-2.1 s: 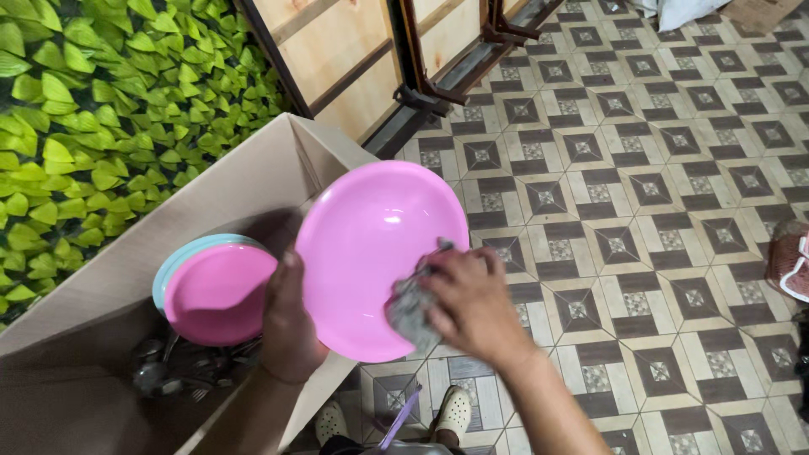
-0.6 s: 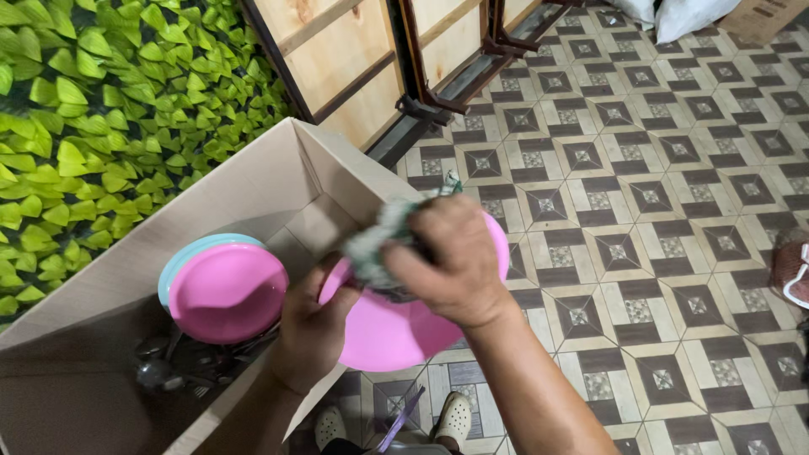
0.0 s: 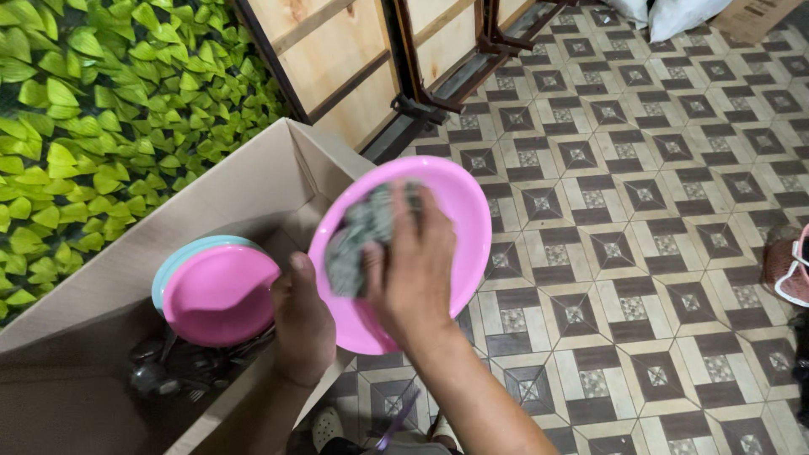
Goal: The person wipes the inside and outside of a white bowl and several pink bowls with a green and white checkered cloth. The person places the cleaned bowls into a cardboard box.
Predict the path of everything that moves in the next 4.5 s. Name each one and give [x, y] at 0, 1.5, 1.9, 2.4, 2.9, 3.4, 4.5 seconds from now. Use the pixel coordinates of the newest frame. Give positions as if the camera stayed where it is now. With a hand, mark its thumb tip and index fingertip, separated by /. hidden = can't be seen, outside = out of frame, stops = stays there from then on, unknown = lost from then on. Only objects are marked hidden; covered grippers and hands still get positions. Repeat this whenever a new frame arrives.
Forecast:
pink plastic bowl: [401, 253] [398, 245] [395, 241] [369, 258] [352, 273] [268, 224] [221, 350]
green and white checkered cloth: [364, 235] [518, 220] [333, 253] [428, 267] [331, 224] [270, 327] [249, 300]
left hand: [298, 253]/[341, 258] [306, 278]/[319, 273] [333, 283]/[320, 247] [292, 252]/[331, 260] [266, 254]/[314, 242] [166, 257]/[225, 228] [217, 403]/[242, 400]
right hand: [368, 255]/[390, 197] [526, 207]/[535, 172] [354, 251]/[348, 190] [445, 242]/[443, 209] [342, 199]/[329, 166] [267, 322]/[244, 297] [247, 251]/[206, 224]

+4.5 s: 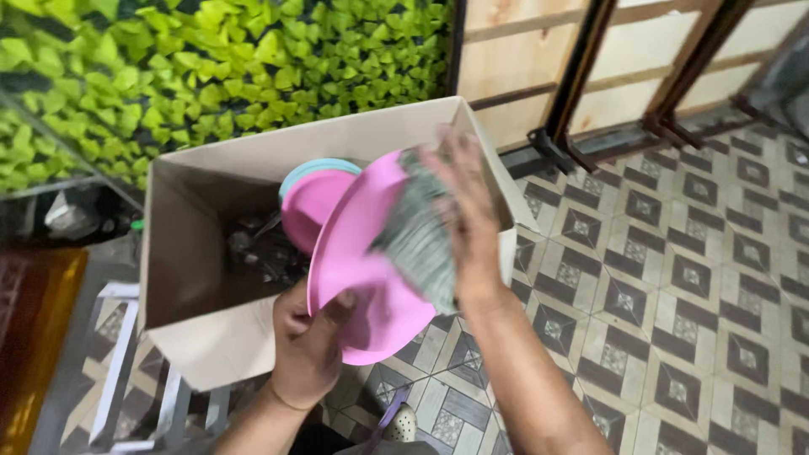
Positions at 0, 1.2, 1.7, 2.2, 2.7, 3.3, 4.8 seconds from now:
pink plastic bowl: [377, 259] outside outside outside hidden hidden hidden
pink plastic bowl: [316, 211] [316, 211] [316, 211] [316, 211] [316, 211] [316, 211] [359, 218]
green and white checkered cloth: [420, 234] outside outside outside [224, 257] [451, 256] [445, 237]
left hand: [338, 298]/[353, 306] outside outside outside [189, 254]/[174, 247] [433, 250]/[406, 191] [340, 200]/[336, 193]
right hand: [442, 195]/[423, 158] outside outside outside [265, 227]/[285, 210] [496, 223]/[488, 218] [469, 217]/[470, 223]

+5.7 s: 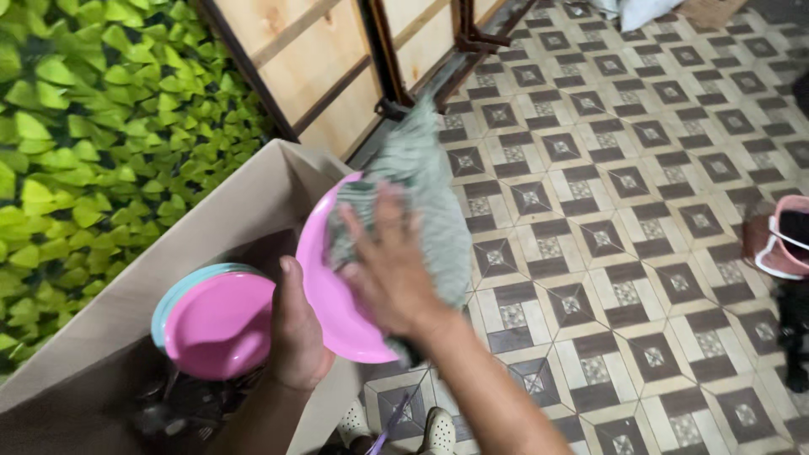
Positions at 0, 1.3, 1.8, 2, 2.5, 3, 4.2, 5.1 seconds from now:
pink plastic bowl: [360, 269] [518, 259] [448, 270] [405, 246] [364, 283] [363, 292] [393, 271] [396, 286]
green and white checkered cloth: [411, 215] [537, 308] [486, 253] [438, 294] [420, 273] [421, 289] [447, 255] [446, 287]
left hand: [285, 259]/[329, 231] [435, 263]/[463, 251] [371, 258]/[400, 241] [267, 250]/[353, 227] [273, 267]/[319, 264] [320, 313]/[325, 251] [362, 258]/[369, 230] [370, 280]/[381, 251]
right hand: [341, 269]/[335, 214] [477, 258]/[483, 232] [472, 214]/[484, 189] [362, 293]/[354, 260] [412, 223]/[414, 198] [432, 233]/[445, 184] [463, 230]/[464, 151] [459, 235]/[462, 173]

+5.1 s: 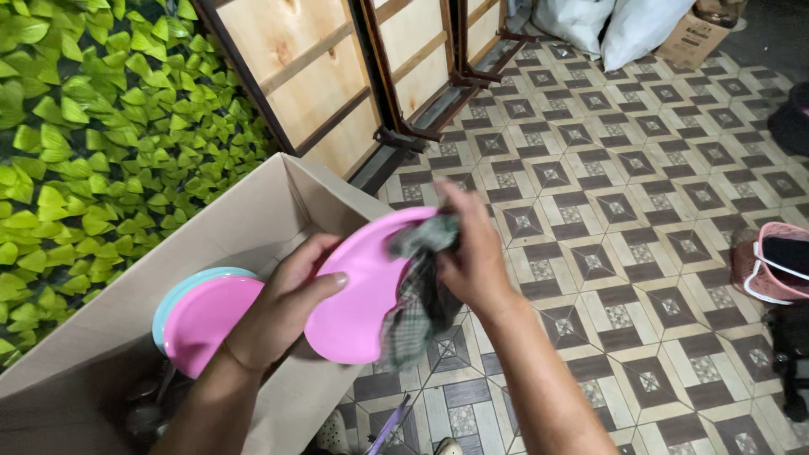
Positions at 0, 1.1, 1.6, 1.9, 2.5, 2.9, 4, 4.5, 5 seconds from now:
pink plastic bowl: [373, 284] [383, 273] [379, 238] [406, 265] [361, 257] [331, 257] [328, 247] [321, 277] [295, 241]
green and white checkered cloth: [421, 288] [431, 271] [399, 295] [459, 262] [407, 237] [385, 274] [444, 183] [323, 209] [315, 264]
left hand: [348, 277]/[360, 253] [348, 256]/[361, 247] [312, 237]/[333, 223] [316, 262]/[345, 245] [257, 260]/[303, 239] [221, 252]/[277, 231] [260, 268]/[277, 248] [223, 276]/[289, 238] [210, 259]/[279, 231]
right hand: [436, 241]/[434, 180] [455, 234]/[472, 158] [446, 242]/[480, 196] [386, 223]/[389, 193] [372, 228]/[372, 210] [393, 300]/[380, 289] [441, 202]/[484, 139] [279, 277]/[264, 233] [290, 345]/[281, 287]

